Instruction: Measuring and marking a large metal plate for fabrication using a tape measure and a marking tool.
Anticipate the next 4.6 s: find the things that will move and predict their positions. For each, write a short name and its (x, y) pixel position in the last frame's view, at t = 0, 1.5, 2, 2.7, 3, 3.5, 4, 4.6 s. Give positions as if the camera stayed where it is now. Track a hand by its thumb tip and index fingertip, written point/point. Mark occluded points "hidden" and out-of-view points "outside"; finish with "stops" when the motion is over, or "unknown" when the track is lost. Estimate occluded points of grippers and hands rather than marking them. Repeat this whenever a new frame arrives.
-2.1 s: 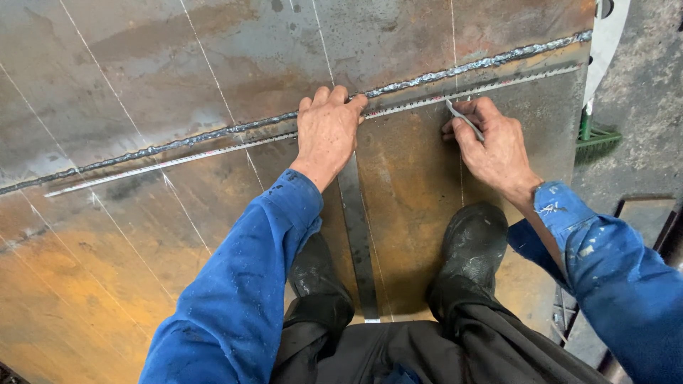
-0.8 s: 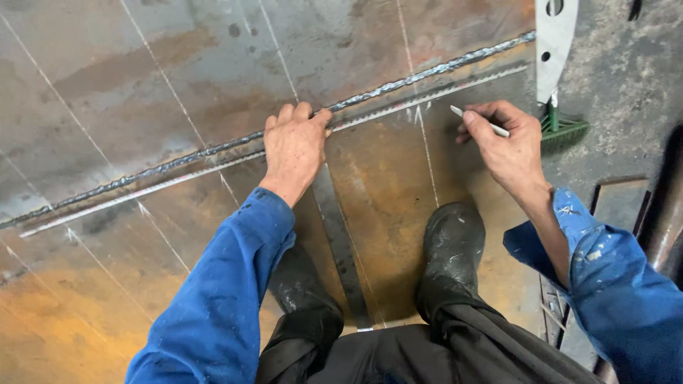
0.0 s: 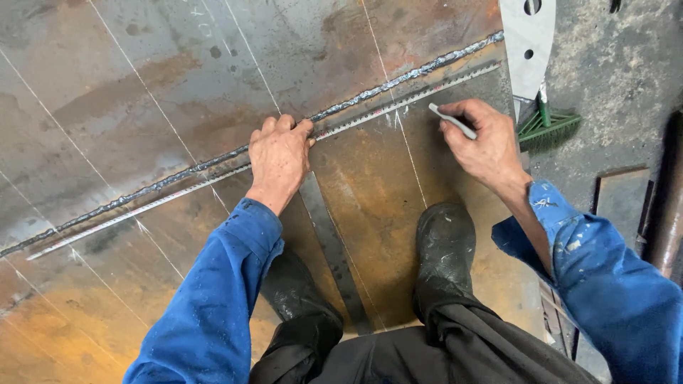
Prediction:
white measuring tape strip: (275, 155) (288, 150) stops
left hand: (310, 142)/(307, 132) (321, 137)/(318, 127) (323, 136)/(321, 125) stops
right hand: (447, 125)/(446, 110) (443, 119)/(445, 107) (441, 121)/(442, 108) (437, 123)/(436, 110) (436, 122)/(435, 109) (439, 118)/(437, 105) stops

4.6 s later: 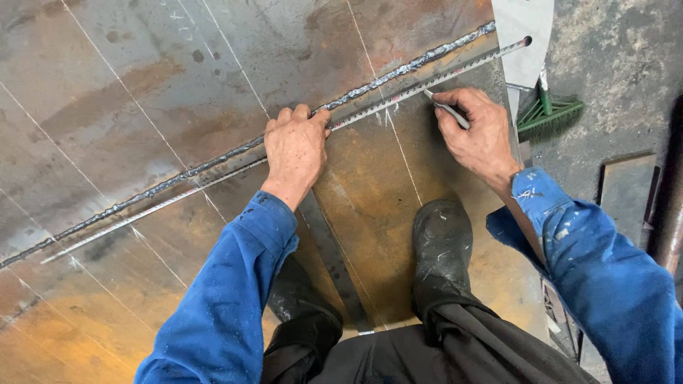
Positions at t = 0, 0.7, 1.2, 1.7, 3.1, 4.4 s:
white soapstone marking stick: (447, 109) (447, 107) (447, 108) (449, 107) (467, 94) (457, 102)
right hand: (440, 112)/(438, 98) (441, 111)/(440, 99) (444, 110)/(442, 99) (442, 109)/(440, 96) (459, 98)/(454, 85) (450, 106)/(447, 93)

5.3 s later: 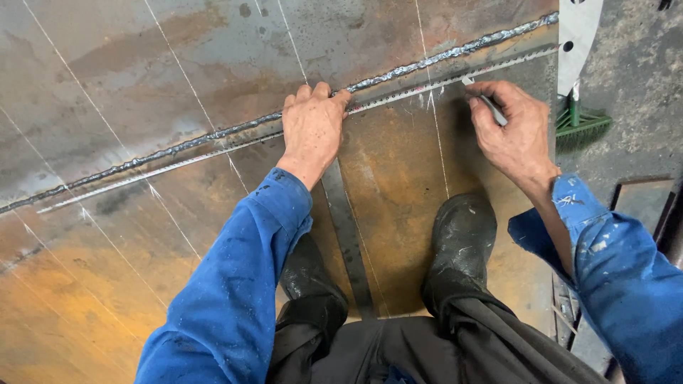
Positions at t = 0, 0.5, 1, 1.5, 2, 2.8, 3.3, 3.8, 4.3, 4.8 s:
white measuring tape strip: (300, 128) (298, 130) (293, 131) (291, 134) (291, 135) (292, 135) (293, 133) (252, 129) (101, 238) (158, 177)
white soapstone marking stick: (485, 100) (461, 111) (413, 123) (410, 123) (409, 123) (411, 121) (426, 141) (393, 208) (349, 180) (316, 164)
flat steel ruler: (348, 237) (348, 237) (348, 237) (348, 237) (348, 237) (348, 237) (348, 237) (348, 237) (348, 237) (336, 263)
left hand: (343, 114)/(344, 100) (341, 117)/(342, 101) (332, 116)/(343, 104) (334, 119)/(344, 106) (334, 119)/(345, 105) (334, 120)/(347, 103) (339, 115)/(349, 102) (274, 115)/(272, 103) (113, 233)/(108, 226) (169, 170)/(163, 163)
right hand: (476, 101)/(474, 88) (452, 111)/(450, 95) (406, 123)/(409, 111) (402, 123)/(407, 112) (402, 124)/(406, 113) (404, 122)/(405, 111) (414, 139)/(413, 134) (394, 214)/(396, 206) (355, 206)/(349, 195) (328, 192)/(319, 180)

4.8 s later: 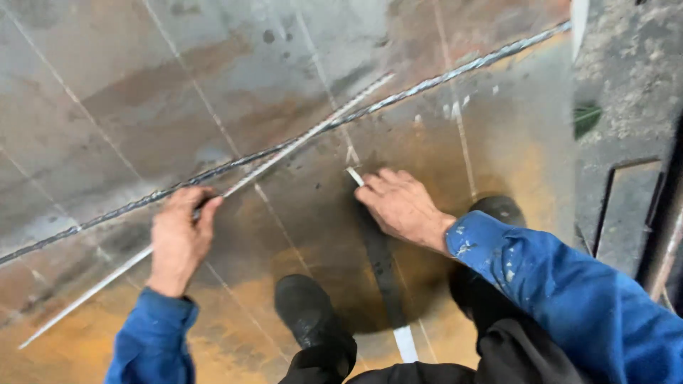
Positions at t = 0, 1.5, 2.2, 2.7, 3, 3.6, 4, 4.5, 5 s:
white measuring tape strip: (208, 208) (134, 220) (126, 243) (123, 247) (128, 233) (148, 195) (155, 189) (167, 183) (165, 183)
white soapstone marking stick: (360, 181) (473, 286) (299, 311) (265, 265) (308, 193) (376, 86) (399, 67) (358, 146) (327, 168)
flat steel ruler: (385, 277) (425, 282) stops
left hand: (219, 200)/(212, 194) (189, 196)/(184, 191) (143, 235)/(136, 230) (154, 234)/(151, 227) (187, 211)/(184, 206) (214, 170)/(211, 162) (221, 161)/(220, 150) (215, 164)/(220, 151) (215, 163)/(219, 151)
right hand: (374, 207)/(364, 196) (456, 314)/(461, 289) (299, 352)/(297, 332) (262, 300)/(260, 285) (302, 221)/(301, 210) (364, 117)/(369, 107) (384, 100)/(386, 89) (356, 154)/(362, 134) (319, 177)/(317, 157)

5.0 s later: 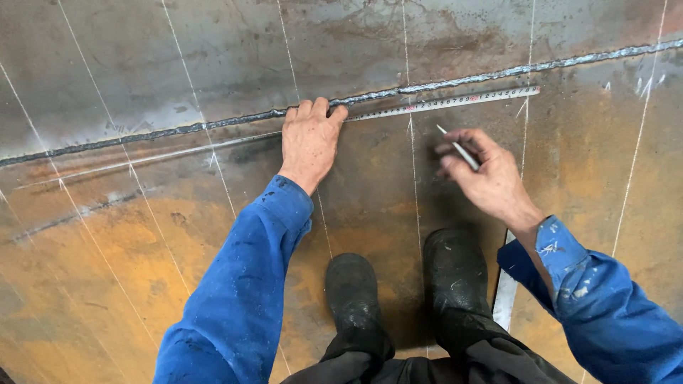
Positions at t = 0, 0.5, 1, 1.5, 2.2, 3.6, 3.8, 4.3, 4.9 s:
white soapstone marking stick: (459, 148) (464, 140) (450, 107) (448, 109) (446, 112) (425, 121) stops
right hand: (448, 156)/(449, 137) (452, 141)/(451, 133) (434, 107)/(443, 106) (433, 109)/(440, 105) (435, 111)/(440, 107) (413, 118)/(419, 116) stops

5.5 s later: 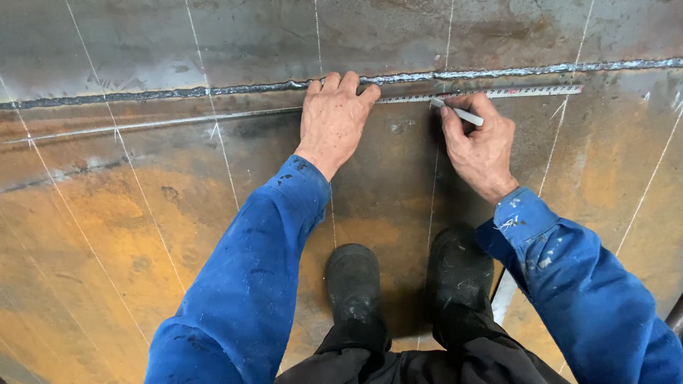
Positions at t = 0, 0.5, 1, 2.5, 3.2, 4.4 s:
white soapstone marking stick: (458, 112) (463, 113) (529, 118) (514, 112) (499, 111) (499, 109)
right hand: (446, 108)/(451, 105) (452, 109)/(457, 107) (518, 112)/(523, 111) (503, 108)/(507, 103) (488, 108)/(493, 104) (488, 106)/(493, 101)

